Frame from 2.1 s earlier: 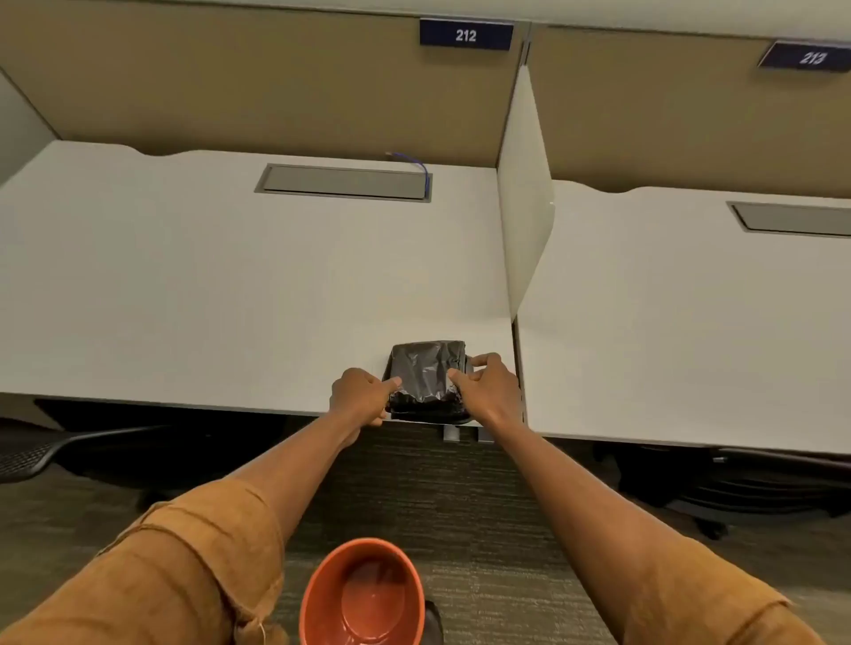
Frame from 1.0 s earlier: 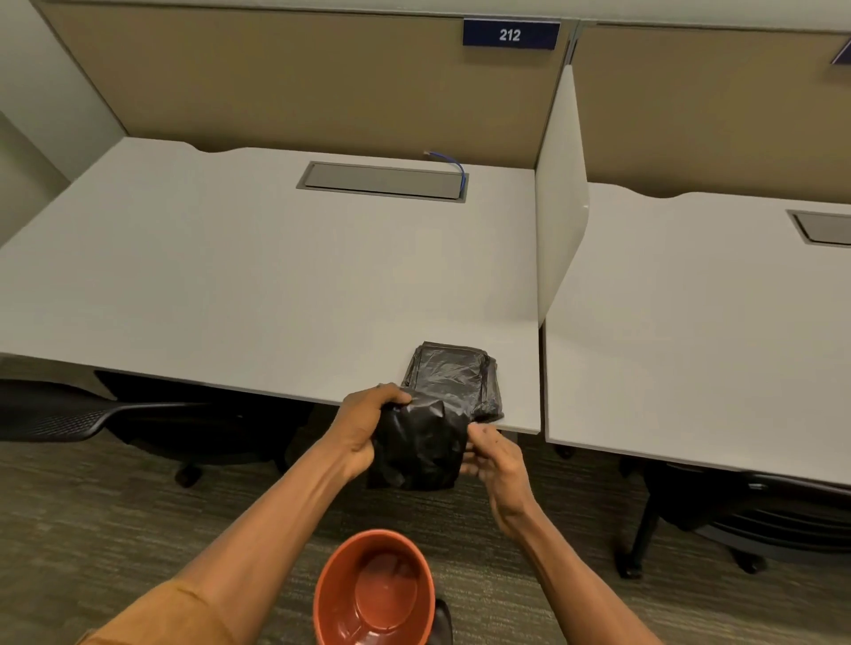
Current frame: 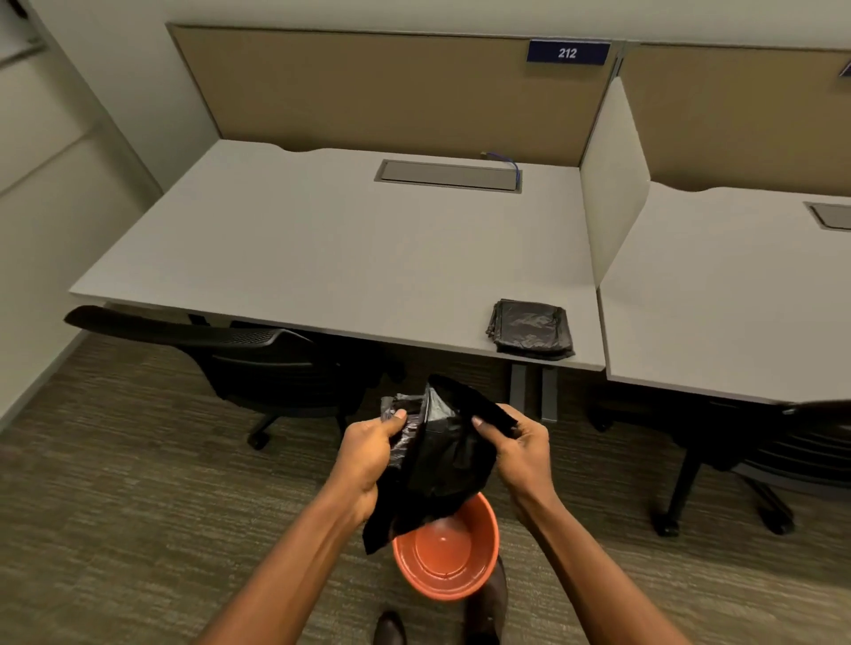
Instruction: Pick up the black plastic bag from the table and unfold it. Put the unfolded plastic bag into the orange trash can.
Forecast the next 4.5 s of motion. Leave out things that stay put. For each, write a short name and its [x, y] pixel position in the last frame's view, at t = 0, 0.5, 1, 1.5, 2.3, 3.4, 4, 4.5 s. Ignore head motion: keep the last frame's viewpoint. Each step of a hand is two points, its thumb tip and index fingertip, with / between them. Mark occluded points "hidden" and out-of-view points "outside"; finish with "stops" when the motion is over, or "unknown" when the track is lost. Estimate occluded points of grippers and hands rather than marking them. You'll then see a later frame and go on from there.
black plastic bag: [436, 455] [365, 490] [413, 531] [458, 615] outside [452, 633] [439, 637] [458, 626]
left hand: [406, 415]/[423, 421] [336, 443]/[333, 434] [415, 537]/[405, 523] [422, 549]/[429, 557] outside/[437, 608] [454, 605]/[435, 592] [348, 626]/[347, 636] [358, 602]/[372, 596]
right hand: [472, 425]/[469, 413] [463, 525]/[445, 498] [446, 525]/[444, 530] [512, 596]/[493, 563] [510, 566]/[487, 551] [517, 570]/[503, 564] [520, 601]/[511, 572] [530, 610]/[540, 572]

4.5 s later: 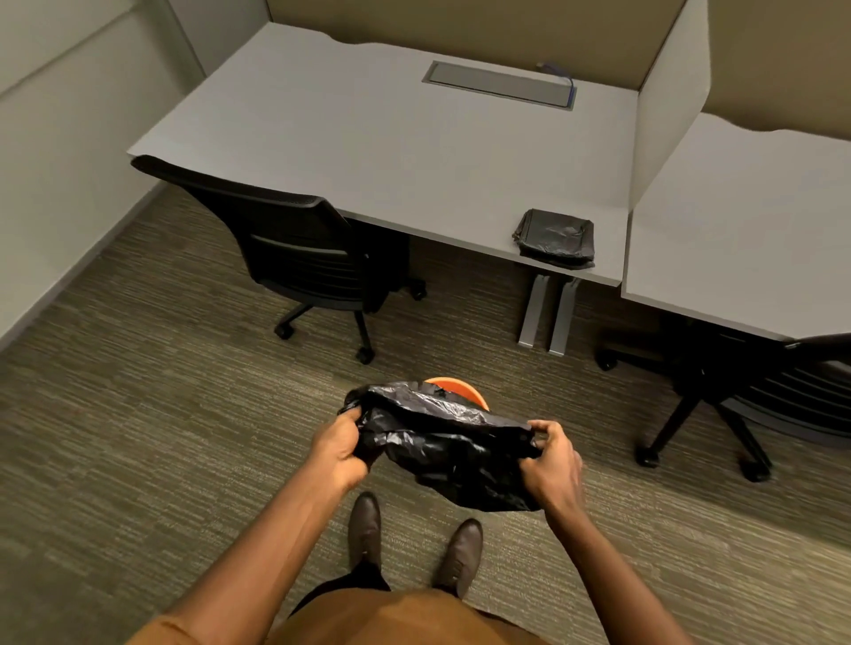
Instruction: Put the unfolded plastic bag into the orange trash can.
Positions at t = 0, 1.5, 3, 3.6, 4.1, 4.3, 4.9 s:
black plastic bag: [449, 443] [450, 409] [444, 446] [449, 452] [448, 433] [446, 432] [445, 425]
left hand: [370, 411]/[383, 407] [375, 403]/[388, 414] [379, 440]/[393, 447] [392, 439]/[404, 451] [393, 417]/[400, 427] [390, 416]/[393, 415] [400, 397]/[402, 392]
right hand: [511, 443]/[525, 421] [524, 393]/[514, 405] [503, 446]/[494, 441] [501, 436]/[487, 441] [501, 413]/[491, 411] [497, 409]/[492, 403] [479, 387]/[479, 384]

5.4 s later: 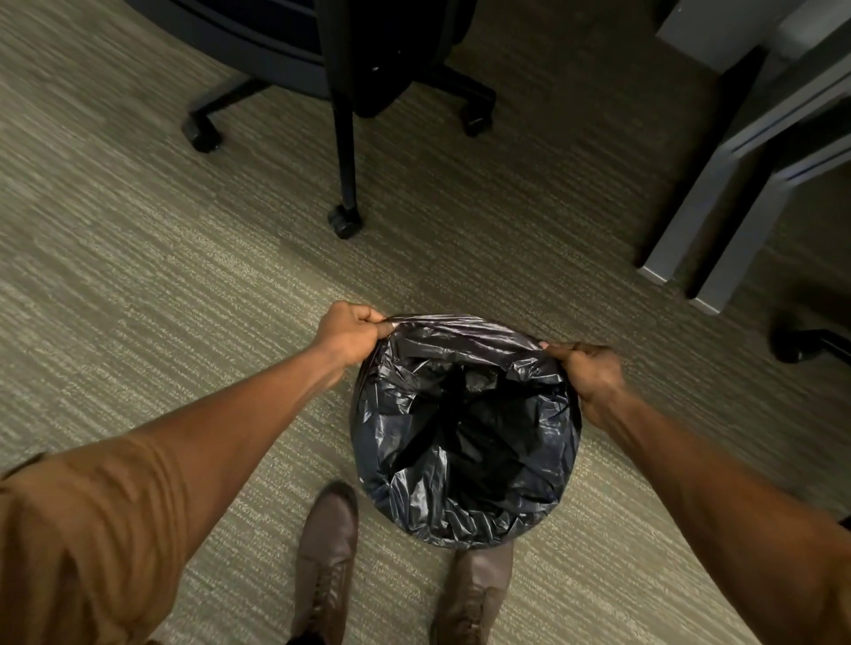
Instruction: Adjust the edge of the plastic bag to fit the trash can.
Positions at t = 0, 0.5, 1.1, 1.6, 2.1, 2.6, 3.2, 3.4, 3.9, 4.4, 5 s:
left hand: [389, 329]/[391, 328] [381, 344]/[364, 368] [391, 394]/[372, 372] [417, 377]/[383, 325] [385, 366]/[408, 328] [405, 387]/[398, 319] [369, 415]/[409, 330] [396, 402]/[389, 321] [388, 488]/[347, 441] [396, 446]/[339, 426] [394, 492]/[396, 487]
right hand: [538, 351]/[541, 354] [549, 350]/[551, 365] [542, 394]/[549, 357] [486, 370]/[519, 322] [498, 346]/[490, 323] [519, 362]/[561, 317] [549, 422]/[565, 384] [526, 413]/[588, 375] [533, 490]/[580, 452] [524, 460]/[598, 459] [495, 514]/[533, 502]

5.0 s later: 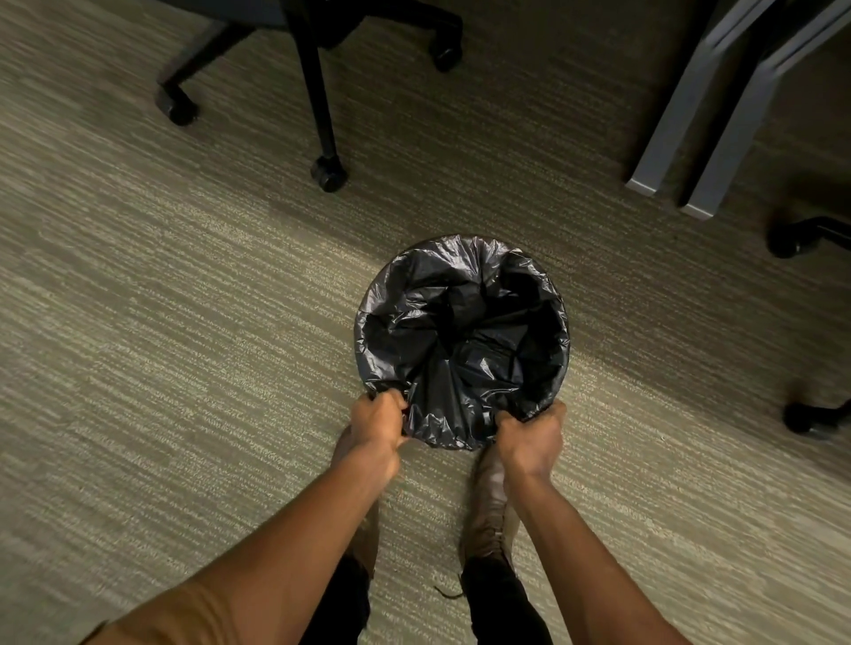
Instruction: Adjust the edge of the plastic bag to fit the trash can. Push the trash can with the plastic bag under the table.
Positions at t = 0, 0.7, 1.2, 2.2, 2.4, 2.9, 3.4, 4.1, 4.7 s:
left hand: [402, 409]/[404, 405] [339, 285]/[402, 313] [317, 273]/[357, 302] [390, 315]/[367, 308] [386, 335]/[363, 302] [401, 333]/[365, 278] [460, 380]/[428, 356] [417, 373]/[416, 298] [456, 422]/[425, 365]
right hand: [499, 418]/[534, 405] [517, 413]/[542, 398] [513, 411]/[540, 402] [517, 382]/[583, 376] [526, 345]/[580, 310] [521, 327]/[565, 271] [470, 379]/[469, 311] [484, 356]/[472, 285] [454, 400]/[488, 312]

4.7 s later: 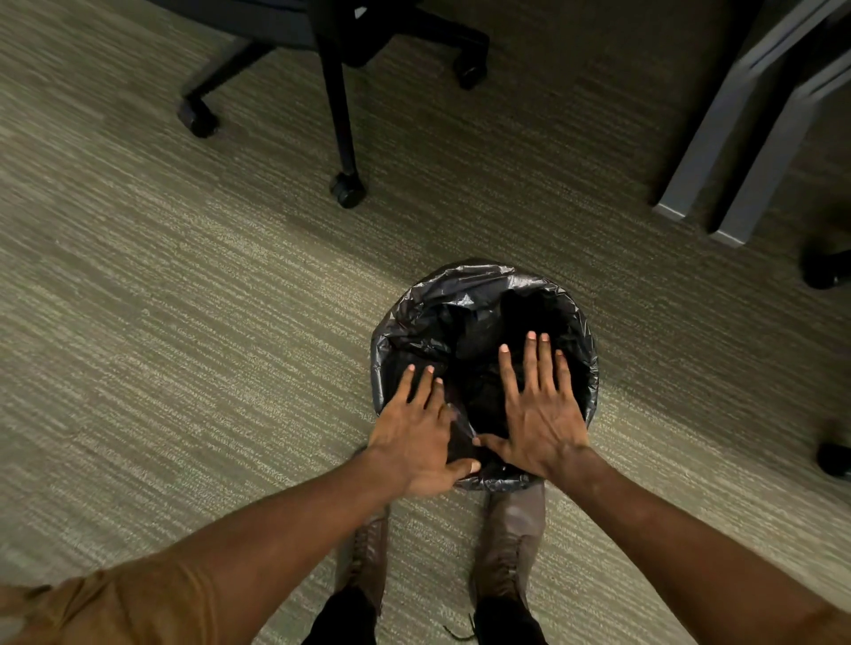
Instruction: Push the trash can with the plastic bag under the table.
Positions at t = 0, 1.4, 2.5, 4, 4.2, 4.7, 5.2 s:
black plastic bag: [483, 375] [483, 376] [483, 375] [481, 379] [474, 374] [507, 311] [631, 195]
orange trash can: [483, 375] [483, 375] [483, 375] [481, 380] [473, 375] [507, 309] [634, 191]
left hand: [475, 460]/[443, 394] [403, 345]/[365, 317] [419, 418]/[388, 420] [397, 404]/[379, 412] [390, 405]/[368, 418] [405, 335]/[364, 359] [536, 218]/[500, 234]
right hand: [473, 435]/[511, 343] [486, 284]/[513, 228] [558, 404]/[616, 403] [541, 450]/[562, 450] [541, 442]/[558, 440] [596, 400]/[610, 398] [707, 284]/[720, 294]

